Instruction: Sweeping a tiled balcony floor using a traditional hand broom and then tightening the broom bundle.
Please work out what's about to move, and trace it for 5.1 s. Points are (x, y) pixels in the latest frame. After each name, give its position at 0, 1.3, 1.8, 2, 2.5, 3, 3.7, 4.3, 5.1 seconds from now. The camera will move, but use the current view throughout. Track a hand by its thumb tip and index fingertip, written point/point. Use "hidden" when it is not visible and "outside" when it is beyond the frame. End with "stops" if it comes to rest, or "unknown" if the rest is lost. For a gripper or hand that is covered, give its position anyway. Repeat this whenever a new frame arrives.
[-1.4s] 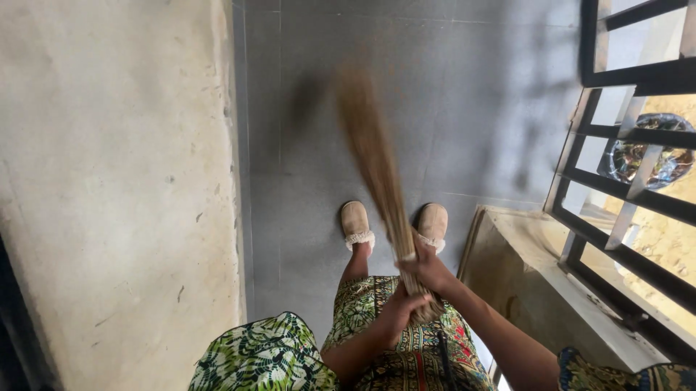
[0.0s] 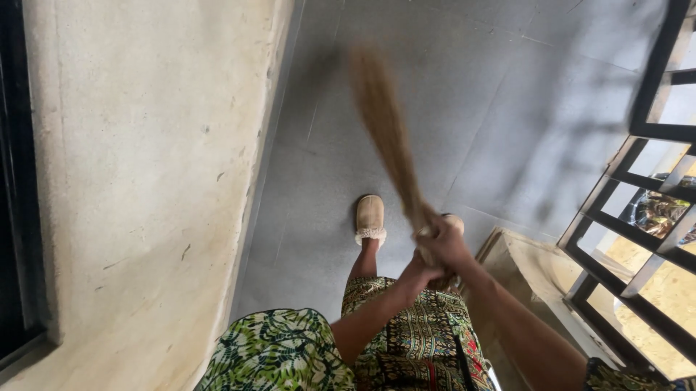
brown straw hand broom: (402, 174) (368, 137) (420, 169) (404, 196) (450, 187) (521, 229) hidden hidden hidden
left hand: (448, 269)/(437, 247) (413, 226)/(407, 210) (442, 269)/(443, 269) (453, 285)/(441, 261) (453, 289)/(447, 265) (482, 341)/(459, 287) outside unknown
right hand: (415, 240)/(430, 218) (385, 198)/(395, 164) (421, 231)/(440, 203) (421, 256)/(433, 222) (439, 246)/(459, 220) (505, 262)/(482, 263) unknown

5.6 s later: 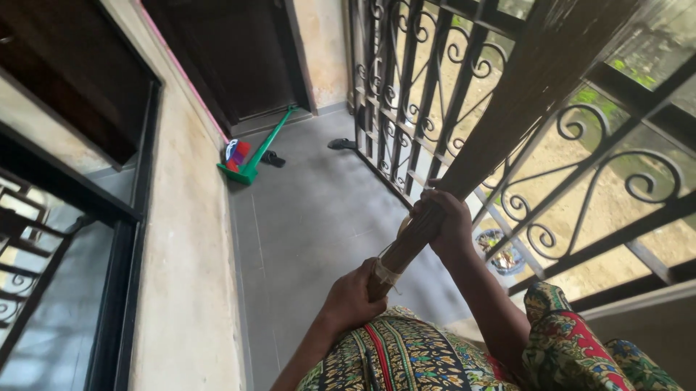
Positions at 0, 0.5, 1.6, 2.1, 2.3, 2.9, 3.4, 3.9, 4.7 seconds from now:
brown straw hand broom: (478, 157) (512, 194) (486, 196) (450, 167) (438, 168) (424, 150) (508, 120) (479, 103) (531, 127)
left hand: (384, 300)/(378, 260) (366, 302)/(372, 259) (352, 304)/(357, 265) (351, 275)/(347, 233) (336, 277)/(338, 236) (358, 268)/(350, 232) (395, 234)/(394, 188) (399, 235)/(393, 192) (413, 239)/(412, 192)
right hand: (435, 193)/(433, 181) (454, 217)/(449, 216) (429, 224)/(416, 232) (409, 186)/(402, 194) (396, 191)/(393, 198) (397, 166)/(402, 174) (470, 143)/(480, 131) (446, 131)/(457, 121) (486, 154)/(496, 145)

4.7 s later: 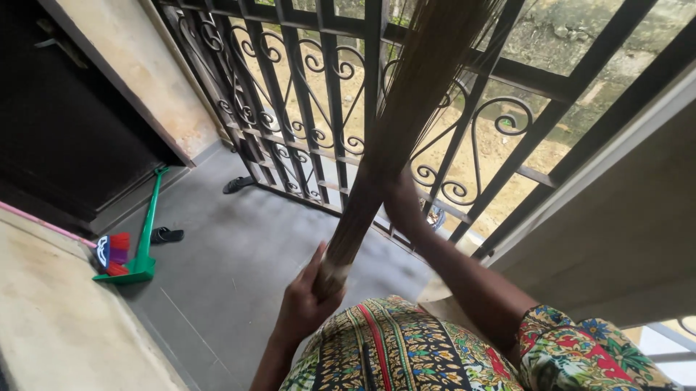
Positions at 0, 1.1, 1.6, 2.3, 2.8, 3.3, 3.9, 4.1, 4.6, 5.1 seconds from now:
brown straw hand broom: (394, 136) (470, 152) (438, 228) (425, 249) (404, 240) (371, 265) (352, 253) (345, 246) (340, 253) (294, 177)
left hand: (343, 288)/(319, 240) (373, 285)/(365, 232) (322, 349)/(330, 302) (317, 354)/(323, 307) (319, 357)/(315, 311) (307, 357)/(301, 323) (305, 344)/(294, 314) (300, 358)/(289, 320) (297, 346)/(284, 323) (287, 323)/(266, 292)
right hand: (369, 174)/(374, 161) (442, 179)/(438, 177) (392, 262)/(386, 270) (393, 269)/(388, 277) (375, 264)/(370, 273) (355, 274)/(352, 283) (343, 260)/(343, 268) (336, 261)/(337, 268) (329, 266)/(333, 273) (285, 219)/(288, 203)

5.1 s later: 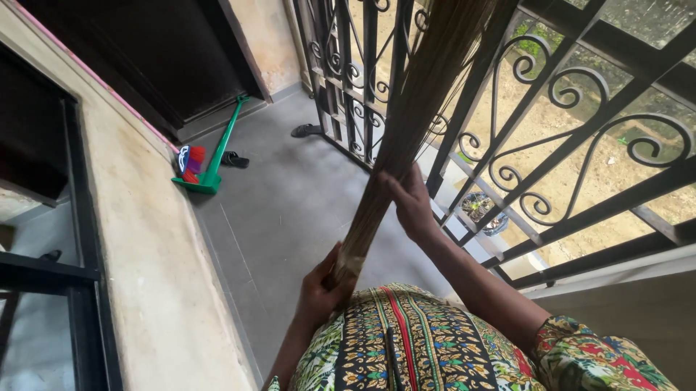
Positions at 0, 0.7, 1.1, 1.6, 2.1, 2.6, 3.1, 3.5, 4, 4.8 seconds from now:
brown straw hand broom: (405, 136) (421, 127) (403, 203) (406, 131) (393, 206) (405, 105) (405, 122) (397, 186) (408, 193) (408, 199)
left hand: (354, 279)/(339, 242) (387, 269)/(382, 225) (384, 255)/(391, 244) (378, 271)/(374, 224) (379, 258)/(387, 250) (399, 231)/(391, 196) (420, 237)/(411, 209) (410, 235)/(407, 228) (411, 242)/(408, 236) (404, 253)/(405, 245)
right hand: (386, 177)/(389, 161) (403, 168)/(407, 168) (393, 201)/(391, 209) (384, 176)/(391, 172) (379, 214)/(380, 220) (389, 151)/(398, 140) (393, 165)/(399, 152) (385, 194)/(389, 196) (399, 203)/(400, 207) (397, 207)/(397, 210)

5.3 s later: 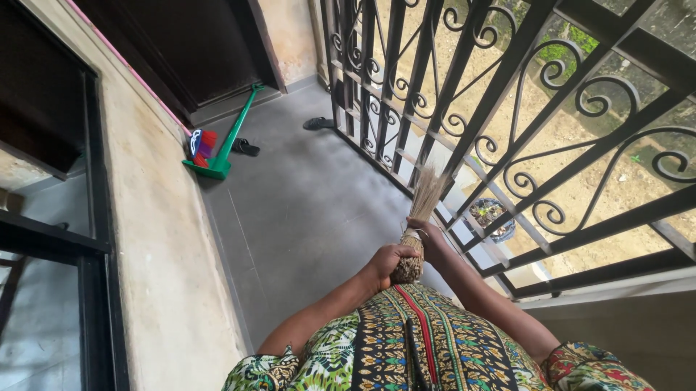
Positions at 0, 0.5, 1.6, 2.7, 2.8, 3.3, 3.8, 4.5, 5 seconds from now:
brown straw hand broom: (420, 215) (427, 132) (435, 88) (487, 49) (458, 98) (438, 155) outside (442, 193) (458, 197)
left hand: (416, 252)/(419, 255) (417, 258)/(411, 219) (453, 171)/(451, 159) (472, 181)/(468, 185) (452, 209)/(450, 206) (443, 236)/(439, 230) (531, 165)/(534, 135) (438, 250)/(437, 248) (431, 273)/(428, 261)
right hand: (409, 217)/(407, 224) (407, 177)/(417, 160) (415, 148)/(413, 144) (457, 106)/(476, 86) (429, 163)/(442, 153) (422, 180)/(432, 172) (567, 28)/outside (424, 206)/(433, 202) (432, 222)/(440, 220)

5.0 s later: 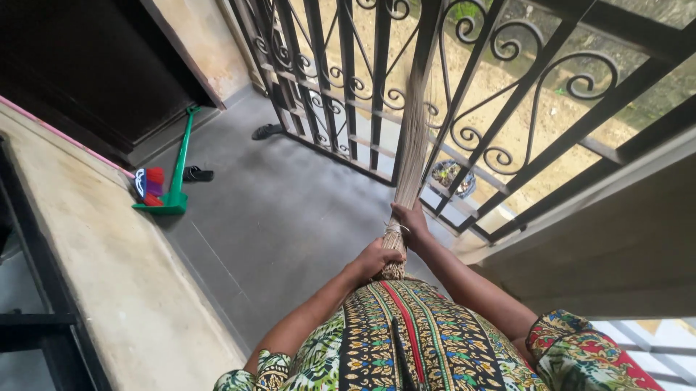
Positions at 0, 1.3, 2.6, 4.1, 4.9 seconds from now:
brown straw hand broom: (410, 174) (364, 177) (315, 89) (331, 9) (290, 37)
left hand: (401, 255)/(398, 244) (378, 246)/(372, 234) (346, 197)/(317, 153) (347, 109)/(345, 89) (328, 147)/(303, 113)
right hand: (393, 204)/(401, 199) (356, 200)/(366, 189) (310, 152)/(337, 82) (328, 71)/(348, 23) (297, 107)/(312, 51)

